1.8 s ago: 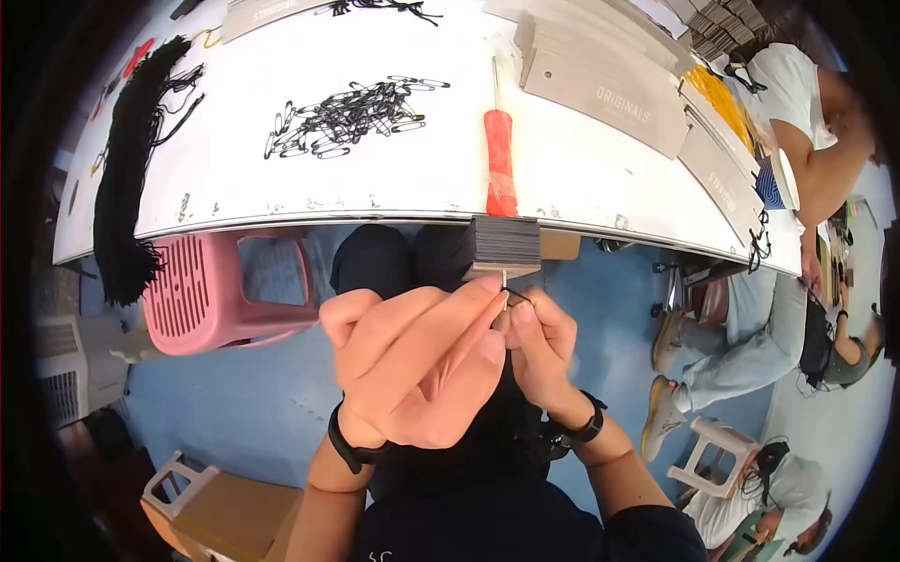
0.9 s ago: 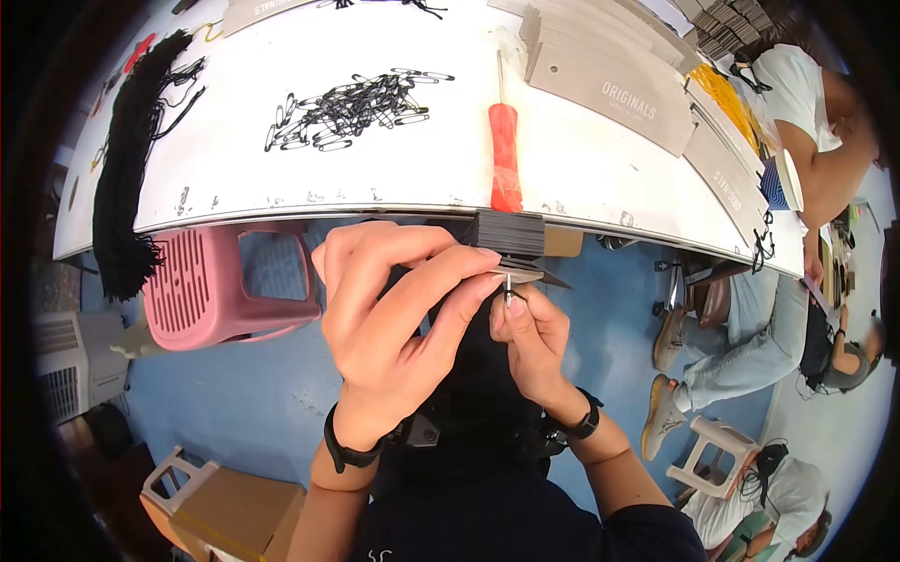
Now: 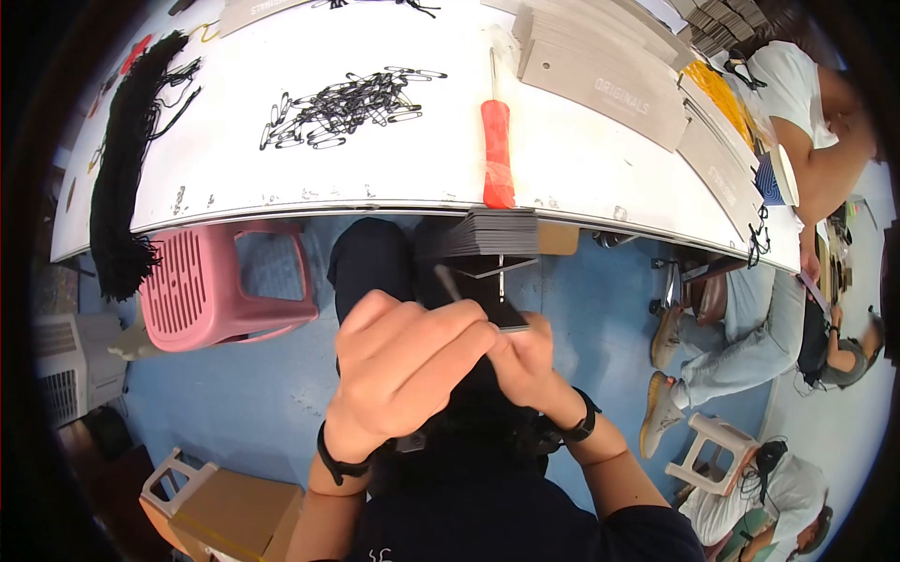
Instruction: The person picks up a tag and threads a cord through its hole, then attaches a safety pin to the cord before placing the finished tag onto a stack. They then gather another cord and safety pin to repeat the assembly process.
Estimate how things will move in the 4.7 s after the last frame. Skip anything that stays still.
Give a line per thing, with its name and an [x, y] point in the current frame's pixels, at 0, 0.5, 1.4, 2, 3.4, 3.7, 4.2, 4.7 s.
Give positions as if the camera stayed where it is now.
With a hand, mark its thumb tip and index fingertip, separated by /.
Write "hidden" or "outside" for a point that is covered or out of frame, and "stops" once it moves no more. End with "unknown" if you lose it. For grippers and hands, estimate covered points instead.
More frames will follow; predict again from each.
grey cardboard hang tag: [482, 301] [452, 315] [426, 390] hidden hidden hidden [395, 372] [409, 364]
black cord with safety pin: [493, 311] [477, 331] [423, 368] [412, 350] [416, 360] [427, 359] [430, 354] [467, 349]
left hand: [457, 336]/[478, 319] [454, 389]/[471, 369] [419, 366]/[418, 359] [425, 357]/[420, 327] [426, 376]/[424, 319] [427, 385]/[437, 320] [430, 378]/[394, 348] [431, 376]/[423, 340]
right hand: [476, 335]/[474, 335] [507, 352]/[514, 324] [434, 380]/[412, 348] [445, 352]/[435, 344] [418, 385]/[412, 385] [427, 381]/[412, 380] [447, 349]/[443, 339] [517, 314]/[515, 306]

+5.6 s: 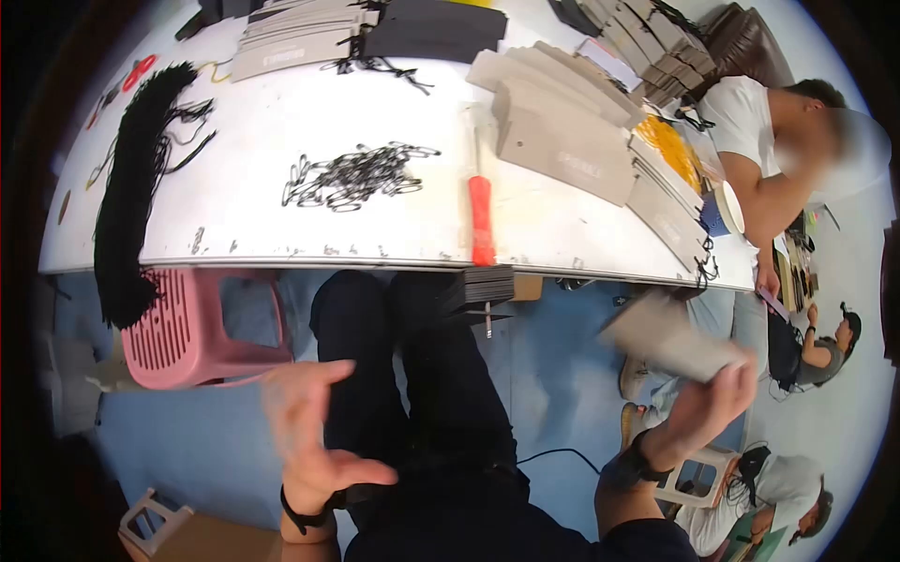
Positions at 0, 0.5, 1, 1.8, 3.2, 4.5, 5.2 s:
grey cardboard hang tag: [668, 337] [672, 221] [662, 187] hidden hidden hidden hidden
black cord with safety pin: [639, 303] [707, 265] [699, 226] hidden hidden hidden hidden
stack of grey corded tags: [668, 214] [668, 214] [668, 214] [660, 175] [661, 176] [679, 170] outside
left hand: [404, 474]/[321, 375] [320, 399]/[300, 347] [293, 374]/[285, 340] [298, 371]/[297, 344] [283, 379]/[289, 363] [290, 383]/[298, 372] [246, 400]/[254, 390]
right hand: [731, 369]/[717, 358] [678, 255]/[715, 242] [671, 212]/[692, 195] [662, 207]/[681, 165] [656, 211]/[672, 165] [680, 204]/[697, 162] [304, 16]/outside

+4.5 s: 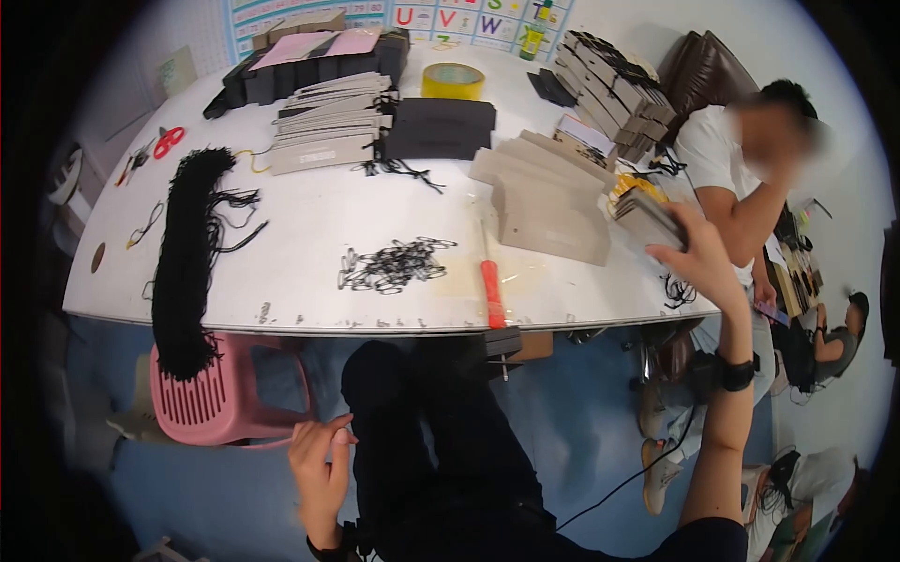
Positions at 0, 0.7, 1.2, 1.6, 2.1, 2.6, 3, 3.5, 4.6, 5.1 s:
stack of grey corded tags: [650, 222] [338, 111] [304, 172] [304, 175] [309, 181] stops
loose black cord: [245, 240] [245, 240] [245, 240] [245, 240] [245, 240] [254, 257] [262, 308] [272, 270] hidden hidden
left hand: [342, 430]/[347, 422] [298, 447]/[304, 439] [285, 446]/[295, 442] [292, 441]/[300, 440] [216, 321]/[205, 295] [231, 267]/[229, 263] [240, 321]/[240, 314] [255, 285]/[257, 277] [197, 138]/[196, 126] [214, 210]/[223, 189]
right hand: [653, 251]/[664, 211] [349, 140]/[352, 84] [298, 190]/[300, 141] [316, 157]/[303, 128] [625, 330]/[604, 255] [661, 385]/[657, 344] [615, 400]/[603, 362] [582, 406]/[566, 373] [577, 400]/[565, 368] [571, 400]/[556, 369]

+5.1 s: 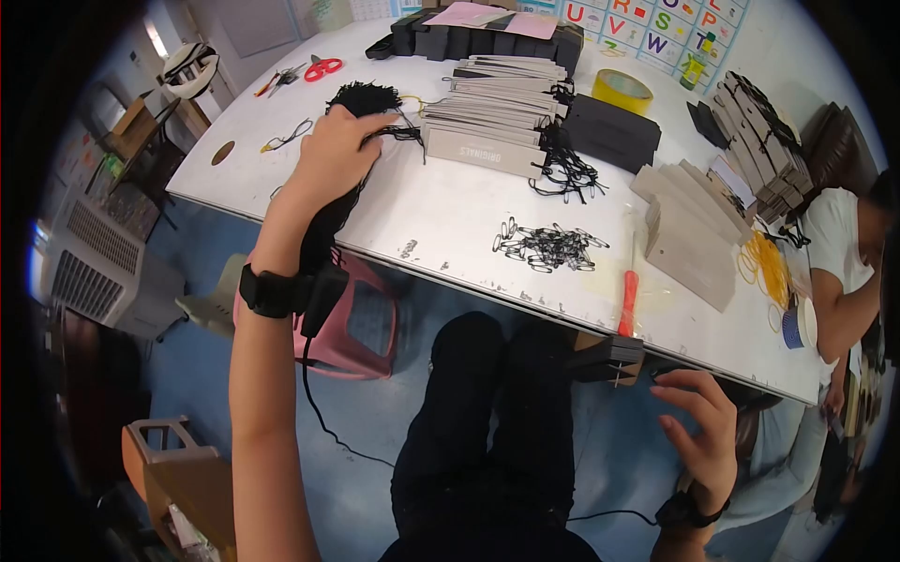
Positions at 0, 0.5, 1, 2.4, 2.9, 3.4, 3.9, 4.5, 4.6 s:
black cord: hidden hidden [282, 211] [443, 432] [458, 399] [458, 395] [460, 407] [454, 412] [454, 412]
left hand: [375, 140]/[389, 124] [298, 212]/[284, 210] [284, 208]/[279, 208] [447, 440]/[456, 426] [436, 394]/[438, 408] [449, 364]/[475, 373] [447, 362]/[460, 372] [426, 348]/[438, 351] [424, 351]/[436, 356]
right hand: [658, 427]/[659, 392] [649, 434]/[650, 397] [647, 432]/[646, 401] [556, 396]/[497, 390] [506, 388]/[475, 388] [465, 444]/[448, 431] [475, 448]/[462, 437] [497, 470]/[485, 461] [510, 464]/[497, 454]

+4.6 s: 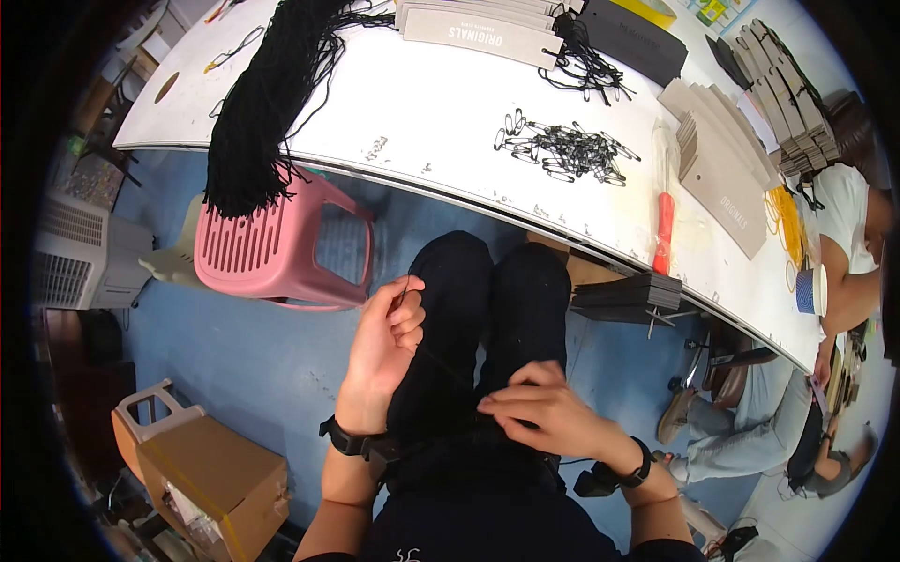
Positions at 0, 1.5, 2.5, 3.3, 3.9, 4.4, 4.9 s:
black cord: [440, 358] [474, 368] [474, 367] [515, 350] [520, 367] [511, 369] [509, 366]
left hand: [401, 283]/[415, 289] [469, 309]/[482, 321] [436, 346]/[423, 370] [510, 354]/[516, 354] [505, 371]/[508, 383] [500, 370]/[500, 384] [497, 370]/[492, 379]
right hand: [507, 418]/[492, 407] [495, 424]/[485, 412] [503, 377]/[490, 363] [524, 389]/[533, 375] [531, 371]/[536, 349] [522, 383]/[513, 348] [520, 373]/[512, 350]

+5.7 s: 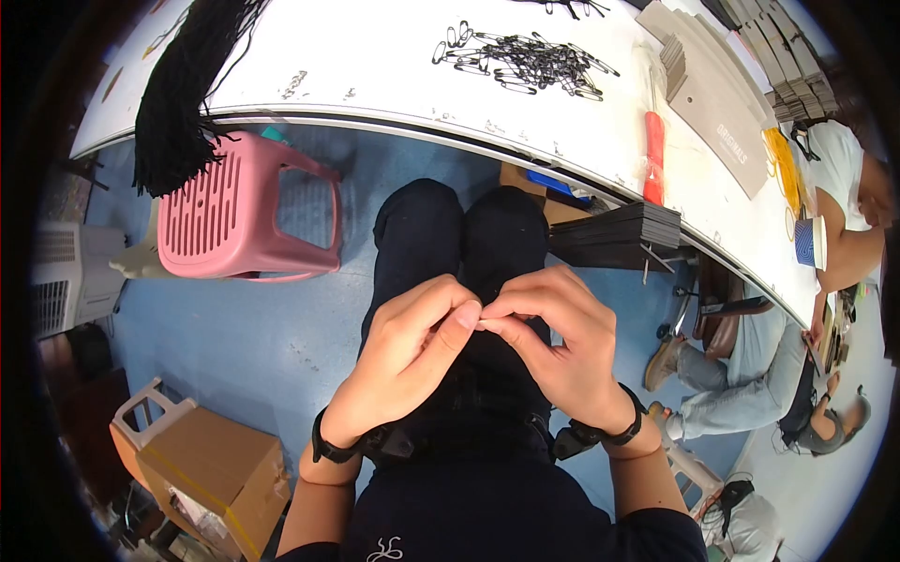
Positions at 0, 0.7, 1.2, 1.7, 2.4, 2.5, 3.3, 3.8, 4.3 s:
black cord: [478, 322] [472, 322] [471, 323] [475, 329] [467, 330] [467, 330] [462, 335] [442, 333] [328, 264]
left hand: [472, 311]/[471, 318] [460, 317]/[455, 326] [462, 324]/[457, 325] [461, 330]/[460, 329] [452, 330]/[450, 332] [453, 329]/[451, 332] [458, 337]/[457, 334] [425, 336]/[418, 334] [347, 246]/[339, 245]
right hand: [490, 320]/[496, 307] [483, 338]/[478, 298] [483, 335]/[477, 306] [488, 337]/[477, 317] [489, 337]/[472, 303] [486, 343]/[467, 302] [484, 335]/[480, 321] [463, 354]/[473, 336] [549, 96]/[561, 87]

